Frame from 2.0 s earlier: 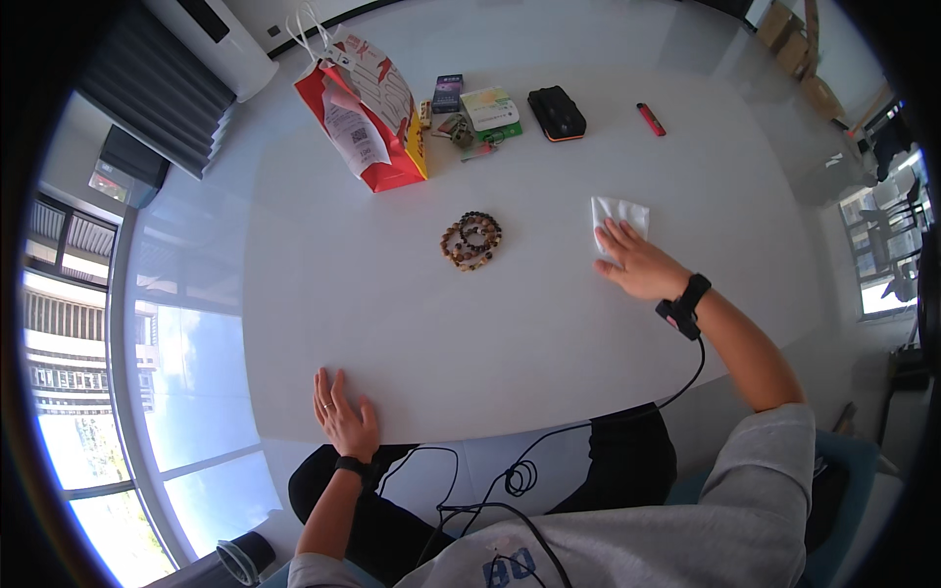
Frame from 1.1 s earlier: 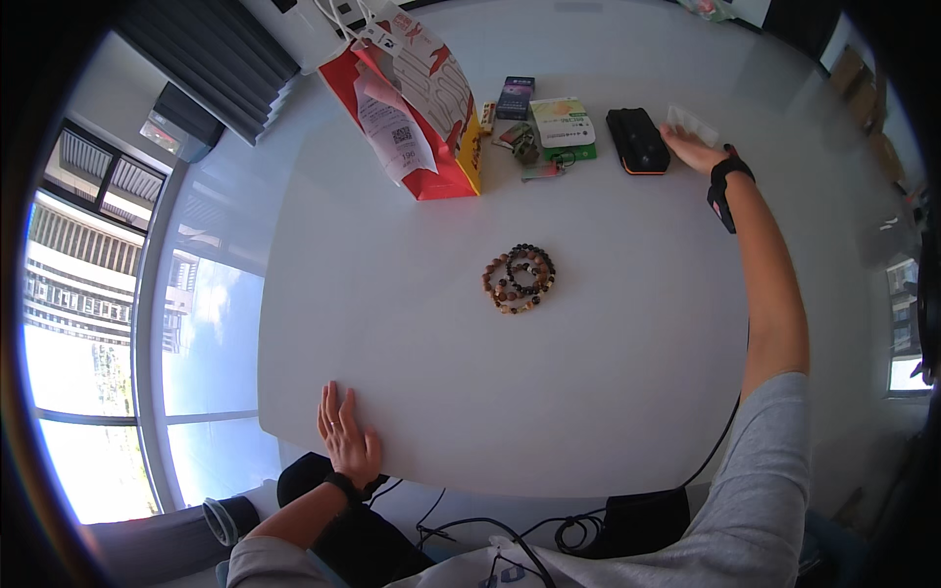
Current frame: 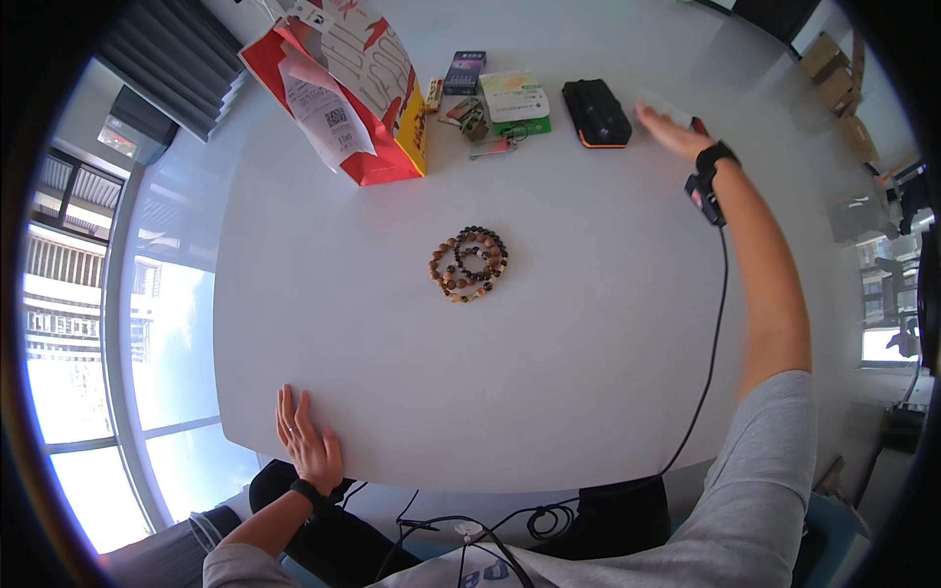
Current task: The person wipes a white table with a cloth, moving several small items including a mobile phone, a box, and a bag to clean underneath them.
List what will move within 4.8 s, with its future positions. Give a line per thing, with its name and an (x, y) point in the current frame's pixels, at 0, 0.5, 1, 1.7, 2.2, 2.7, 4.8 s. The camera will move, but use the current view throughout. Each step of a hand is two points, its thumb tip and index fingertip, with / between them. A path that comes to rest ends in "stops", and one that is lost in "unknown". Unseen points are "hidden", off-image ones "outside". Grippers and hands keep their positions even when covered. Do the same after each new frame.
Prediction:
white folded cloth: (666, 113) (669, 130) (604, 375) (570, 432) stops
bunch of beaded bracelets: (469, 265) (469, 265) (469, 265) (478, 255) (468, 256) (470, 237) (454, 243)
right hand: (633, 112)/(643, 107) (635, 143)/(643, 136) (566, 433)/(575, 386) (483, 259)/(500, 249) (471, 281)/(487, 270) (484, 196)/(495, 190) (488, 152)/(486, 163)

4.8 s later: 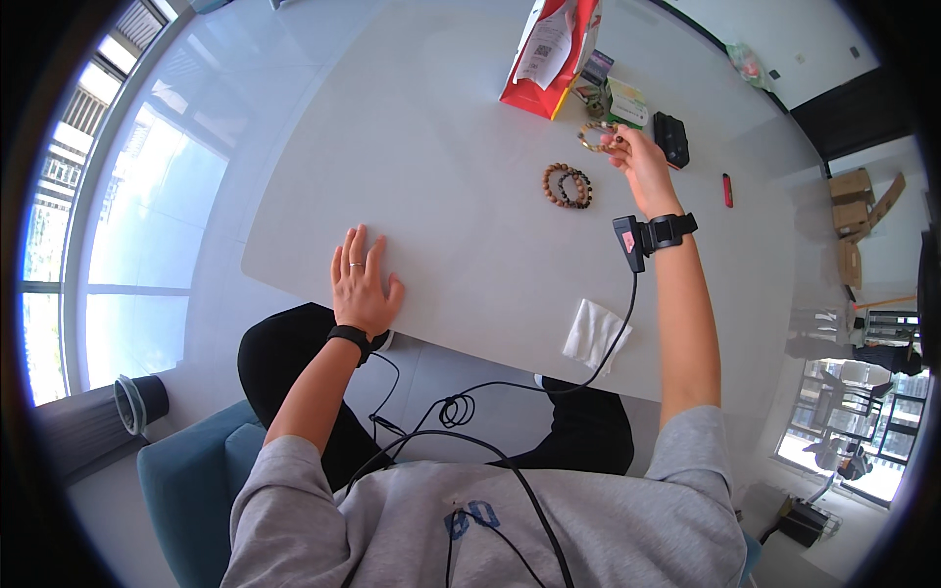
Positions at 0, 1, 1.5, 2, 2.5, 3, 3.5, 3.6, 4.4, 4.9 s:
white folded cloth: (595, 335) (595, 335) (595, 335) (595, 335) (595, 335) (595, 335) (595, 335) (595, 335) (639, 220) (675, 126)
bunch of beaded bracelets: (576, 172) (556, 191) (589, 196) (698, 190) (705, 163) stops
black and orange handheld device: (670, 140) (670, 140) (670, 140) (670, 140) (670, 140) (669, 151) (715, 298) stops
right hand: (618, 130)/(609, 136) (551, 191)/(564, 192) (588, 213)/(602, 211) (691, 192)/(695, 196) (701, 165)/(710, 164) (659, 174)/(675, 153) (701, 321)/(725, 297) (692, 329)/(718, 300) (602, 228)/(637, 203) (659, 111)/(668, 114)

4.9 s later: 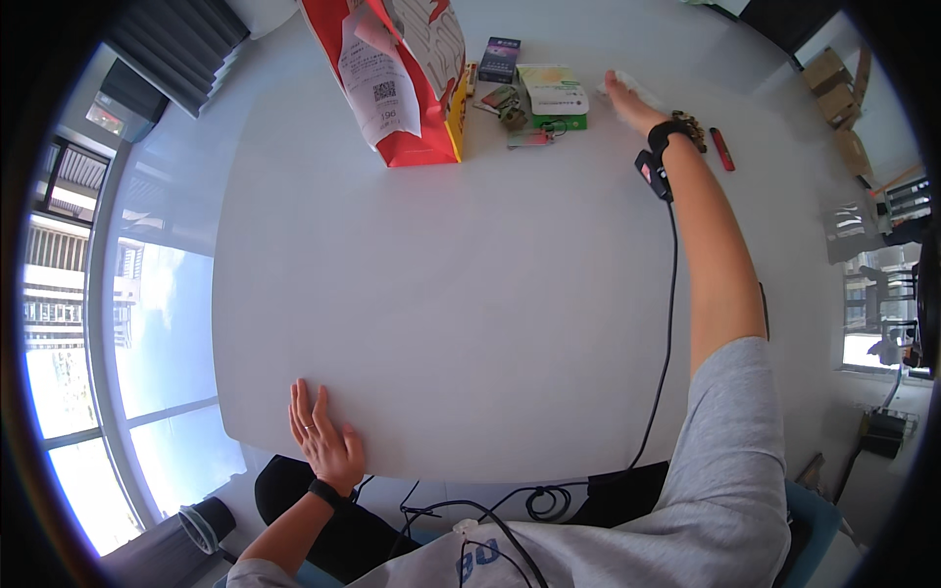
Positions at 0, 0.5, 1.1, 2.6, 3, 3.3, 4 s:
white folded cloth: (628, 88) (627, 160) (589, 421) (551, 444) stops
black and orange handheld device: (763, 309) (763, 309) (763, 309) (763, 309) (745, 292) (743, 291) (735, 285)
left hand: (344, 427)/(320, 388) (341, 423)/(319, 384) (348, 400)/(324, 368) stops
right hand: (600, 78)/(614, 76) (589, 182)/(602, 153) (540, 458)/(570, 397) (630, 419)/(636, 385) (745, 313)/(771, 305) (745, 304)/(769, 297) (736, 305)/(753, 285)

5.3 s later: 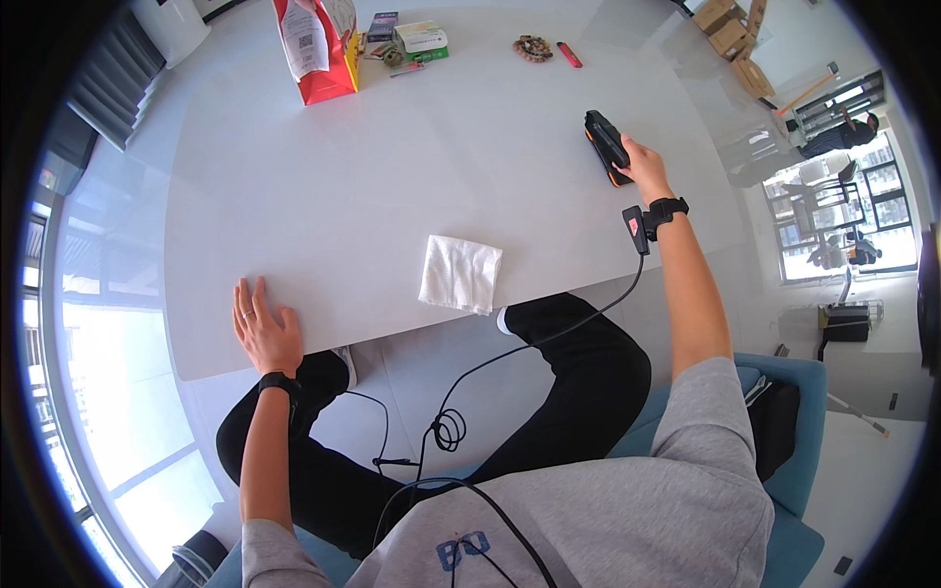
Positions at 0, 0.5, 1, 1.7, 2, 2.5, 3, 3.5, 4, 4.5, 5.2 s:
black and orange handheld device: (607, 146) (613, 151) (609, 152) (603, 150) (523, 107) (492, 38) (494, 43) (483, 38) stops
green and white box: (422, 40) (422, 40) (422, 40) (422, 40) (422, 40) (422, 40) (422, 40) (422, 40) (424, 37) (463, 23) (564, 160)
right hand: (626, 133)/(620, 145) (615, 162)/(635, 153) (611, 158)/(624, 135) (603, 174)/(642, 142) (526, 137)/(567, 95) (486, 58)/(516, 46) (491, 47)/(526, 51) (454, 33)/(477, 18) (414, 52)/(439, 37) (461, 32)/(489, 13) (471, 348)/(450, 292)

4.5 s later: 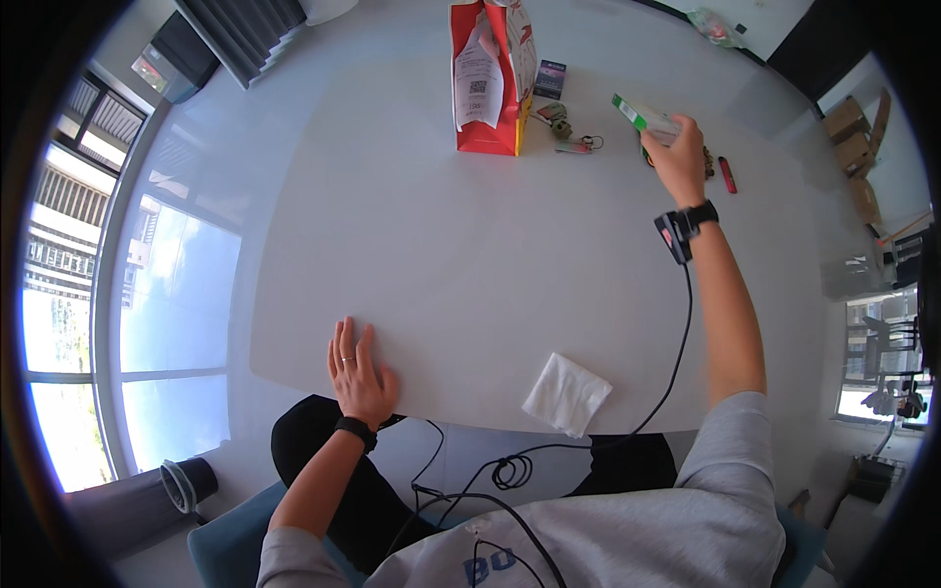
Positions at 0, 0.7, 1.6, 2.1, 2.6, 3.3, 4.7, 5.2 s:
white folded cloth: (566, 394) (571, 391) (611, 157) (620, 101) (608, 121) (616, 202) (528, 362) (528, 362)
green and white box: (647, 119) (704, 319) stops
right hand: (640, 126)/(671, 111) (551, 458)/(555, 409) (594, 156)/(604, 155) (595, 90)/(606, 99) (599, 114)/(594, 123) (595, 207)/(601, 200) (552, 212)/(567, 195) (644, 256)/(661, 234)

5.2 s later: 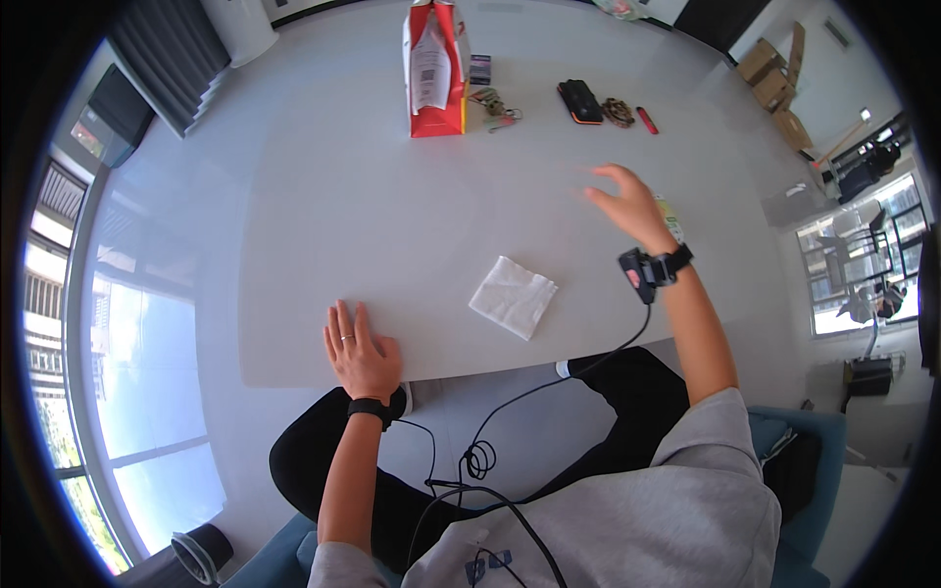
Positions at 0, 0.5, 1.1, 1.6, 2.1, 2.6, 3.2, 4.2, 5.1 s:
white folded cloth: (513, 297) (513, 297) (513, 297) (513, 297) (511, 297) (499, 190) (493, 130) (498, 109) (491, 72)
green and white box: (669, 220) (578, 184) (532, 96) (547, 104) stops
bunch of keychains with charms: (496, 109) (496, 109) (496, 109) (494, 131) (637, 220) stops
right hand: (590, 189)/(600, 171) (576, 212)/(588, 184) (513, 110)/(526, 91) (500, 152)/(489, 139) (534, 336)/(518, 293) (501, 222)/(500, 195) (482, 137)/(482, 125) (492, 123)/(495, 119) (489, 87)/(494, 87)

